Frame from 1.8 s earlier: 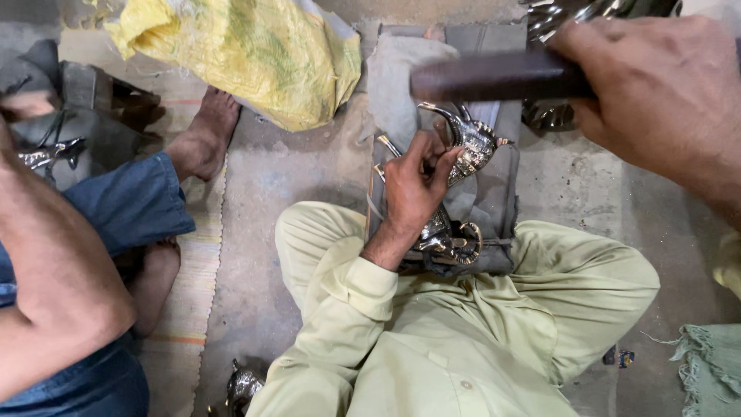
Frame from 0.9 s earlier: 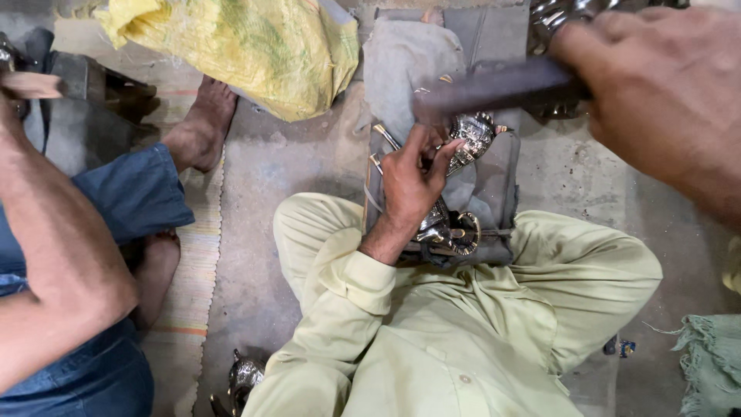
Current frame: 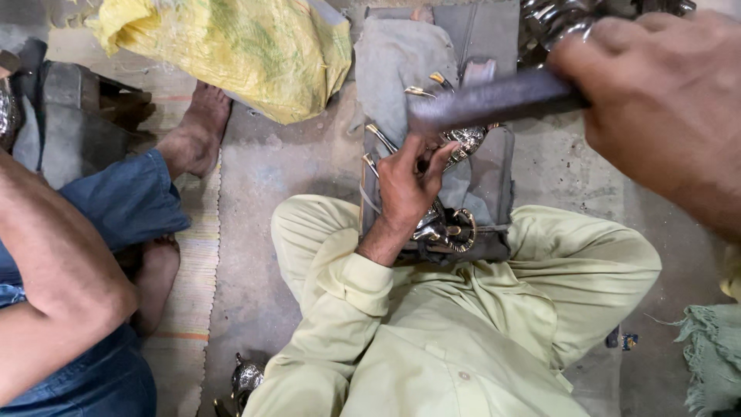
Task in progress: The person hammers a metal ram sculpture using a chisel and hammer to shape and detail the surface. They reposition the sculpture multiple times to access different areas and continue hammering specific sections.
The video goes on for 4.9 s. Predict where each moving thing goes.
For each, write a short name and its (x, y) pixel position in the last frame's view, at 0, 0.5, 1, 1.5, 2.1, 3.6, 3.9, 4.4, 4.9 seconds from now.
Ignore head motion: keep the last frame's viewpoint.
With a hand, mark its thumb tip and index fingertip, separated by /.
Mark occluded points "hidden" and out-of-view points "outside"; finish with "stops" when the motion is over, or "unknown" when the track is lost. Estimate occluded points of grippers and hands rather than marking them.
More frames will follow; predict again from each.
dark flat wooden hammer stick: (535, 93) (534, 108) (537, 112) (556, 88) (564, 86) (540, 141) (545, 152) (547, 160) (554, 175)
left hand: (452, 144)/(433, 145) (452, 151)/(436, 142) (441, 151)/(433, 143) (441, 146)/(438, 135) (445, 149)/(441, 136) (444, 165)/(442, 153) (444, 169)/(449, 151) (449, 169)/(453, 154) (458, 178)/(451, 162)
right hand: (583, 98)/(566, 55) (594, 103)/(574, 77) (592, 113)/(576, 79) (599, 103)/(595, 53) (589, 87)/(588, 53) (588, 125)/(566, 102) (585, 140)/(569, 112) (588, 146)/(575, 121) (599, 167)/(583, 137)

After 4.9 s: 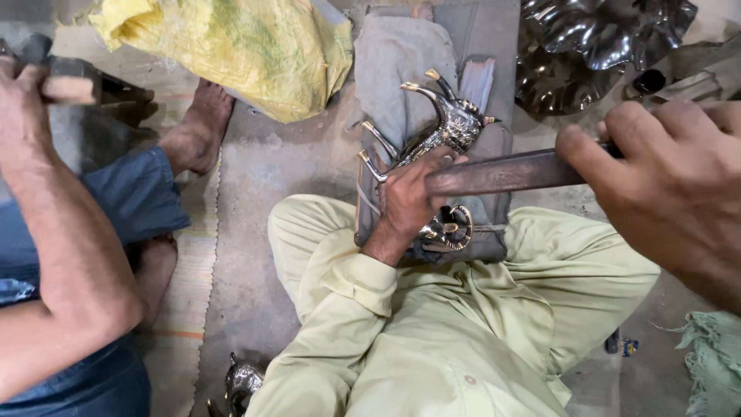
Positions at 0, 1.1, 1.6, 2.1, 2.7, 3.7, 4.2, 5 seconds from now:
engraved metal ram sculpture: (433, 162) (433, 162) (433, 162) (433, 162) (433, 162) (436, 209) (455, 194) (427, 192)
dark flat wooden hammer stick: (550, 169) (544, 264) (706, 202) (573, 167) (576, 232) (502, 282) stops
small thin chisel: hidden (424, 149) (440, 165) (441, 172) (330, 144) (363, 235) (373, 213) (360, 216)
left hand: (456, 177)/(449, 160) (445, 155)/(439, 146) (444, 160)/(442, 158) (437, 169)/(448, 144) (358, 149)/(349, 139) (386, 232)/(383, 226) (380, 226)/(376, 203) (389, 218)/(360, 200)
right hand: (596, 164)/(580, 133) (521, 271)/(528, 257) (619, 160)/(624, 160) (623, 168)/(602, 127) (551, 257)/(558, 229) (512, 192)/(504, 200) (510, 121)/(523, 146) (438, 120)/(451, 108)

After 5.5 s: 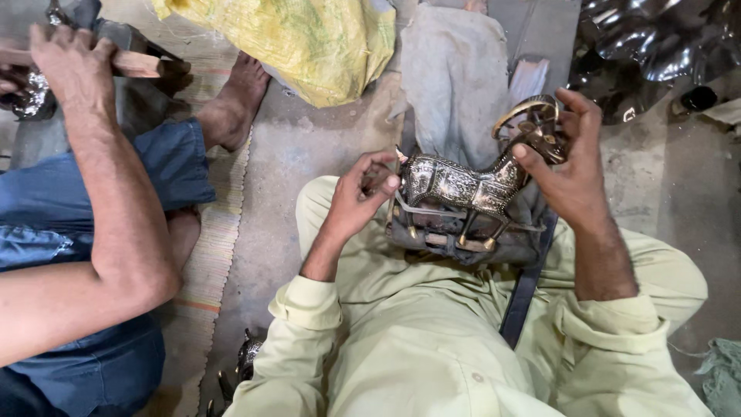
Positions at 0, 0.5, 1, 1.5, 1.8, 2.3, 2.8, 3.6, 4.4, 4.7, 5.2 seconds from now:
engraved metal ram sculpture: (465, 185) (472, 195) (477, 197) stops
dark flat wooden hammer stick: (527, 284) (527, 284) (527, 284) (527, 284) (527, 284) (563, 266) (644, 168) (548, 46) (532, 76) (543, 39) (547, 40)
small thin chisel: (373, 182) (399, 217) (431, 136) (420, 115) (360, 127) (388, 139) (445, 125) (448, 130) (446, 134) stops
left hand: (398, 184)/(390, 163) (433, 224)/(412, 204) (456, 143)/(417, 112) (455, 130)/(420, 74) (366, 134)/(372, 118) (404, 157)/(401, 131) (453, 151)/(451, 126) (456, 158)/(445, 134) (456, 161)/(444, 135) (454, 163)/(439, 145) (455, 164)/(439, 146)
right hand: (515, 149)/(562, 96) (509, 145)/(541, 82) (523, 155)/(563, 94) (510, 151)/(550, 93) (593, 192)/(594, 191) (557, 262)/(556, 246) (626, 192)/(614, 162) (569, 94)/(562, 50) (582, 103)/(575, 66) (574, 80)/(575, 43) (581, 84)/(585, 50)

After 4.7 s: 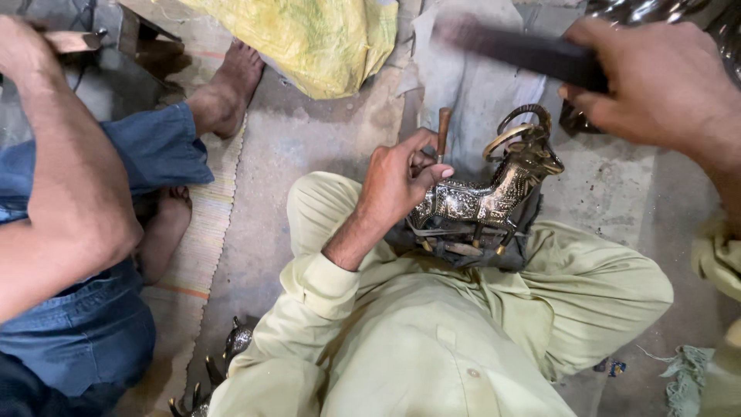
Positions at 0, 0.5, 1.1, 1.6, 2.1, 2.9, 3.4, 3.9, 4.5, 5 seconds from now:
dark flat wooden hammer stick: (544, 58) (549, 60) (552, 98) (555, 94) (551, 151) (568, 170) (586, 179) (550, 221) (537, 226) (541, 237)
small thin chisel: (441, 142) (441, 144) (440, 147) (439, 158) (444, 171) (444, 175) (443, 184) hidden hidden hidden
left hand: (449, 170)/(435, 151) (450, 171)/(435, 152) (451, 173)/(441, 154) (444, 180)/(433, 161) (443, 187)/(439, 167) (444, 190)/(442, 174) (429, 195)/(441, 175) (429, 193)/(435, 181) (430, 195)/(436, 183) (432, 196)/(439, 187)
right hand: (572, 96)/(576, 59) (578, 101)/(585, 67) (585, 118)/(579, 89) (579, 126)/(584, 88) (591, 159)/(581, 123) (590, 169)/(591, 137) (594, 170)/(609, 142) (600, 209)/(593, 179) (595, 205)/(583, 179) (583, 207)/(576, 183)

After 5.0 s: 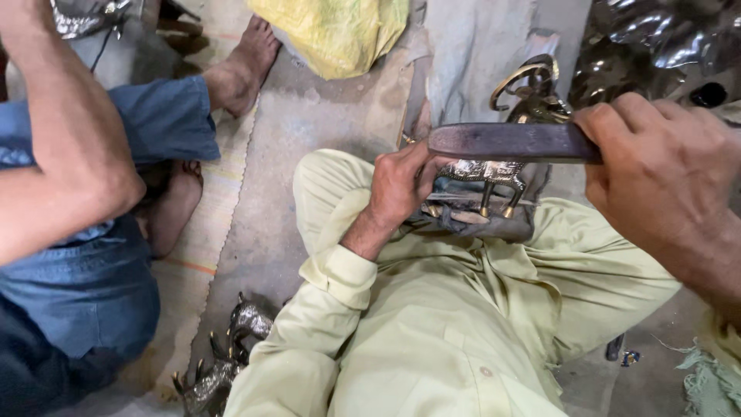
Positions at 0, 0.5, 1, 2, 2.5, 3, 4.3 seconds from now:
dark flat wooden hammer stick: (550, 142) (570, 129) (548, 142) (572, 148) (557, 162) (554, 170) (511, 273)
small thin chisel: hidden (447, 157) (448, 160) (449, 165) hidden hidden (410, 199)
left hand: (440, 158)/(447, 146) (437, 162)/(442, 151) (433, 161)/(443, 147) (433, 169)/(440, 156) (439, 173)/(444, 159) (437, 170)/(444, 157) (411, 205)/(411, 186)
right hand: (596, 151)/(589, 122) (585, 143)/(599, 117) (610, 151)/(597, 125) (596, 160)/(594, 132) (616, 167)/(607, 147) (610, 193)/(604, 163) (517, 139)/(521, 125)

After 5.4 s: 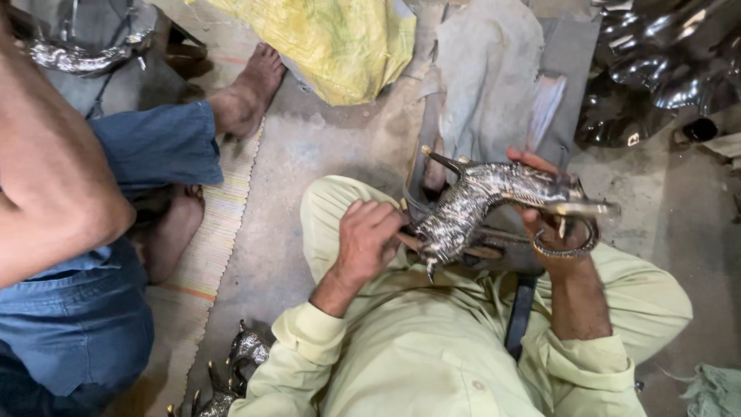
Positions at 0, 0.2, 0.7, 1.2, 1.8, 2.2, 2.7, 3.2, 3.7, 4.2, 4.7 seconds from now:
engraved metal ram sculpture: (486, 199) (495, 213) (480, 219) (465, 205) (410, 217) (303, 278) (289, 416) outside outside hidden hidden
small thin chisel: (404, 240) (411, 255) (394, 254) (362, 227) hidden hidden hidden hidden hidden (364, 249) (471, 140)
left hand: (395, 240)/(402, 221) (404, 241)/(407, 232) (392, 238)/(394, 231) (395, 253)/(381, 236) (372, 246)/(357, 207) (245, 301)/(237, 270) (252, 412)/(273, 381) outside outside (370, 270)/(356, 217) (412, 154)/(398, 88)
right hand: (528, 222)/(528, 161) (556, 243)/(546, 181) (510, 251)/(522, 193) (534, 199)/(507, 166) (461, 189)/(458, 188) (394, 250)/(384, 237) (401, 226)/(393, 216) (401, 229)/(392, 217) (395, 238)/(386, 226) (383, 273)/(368, 238) (476, 126)/(462, 133)

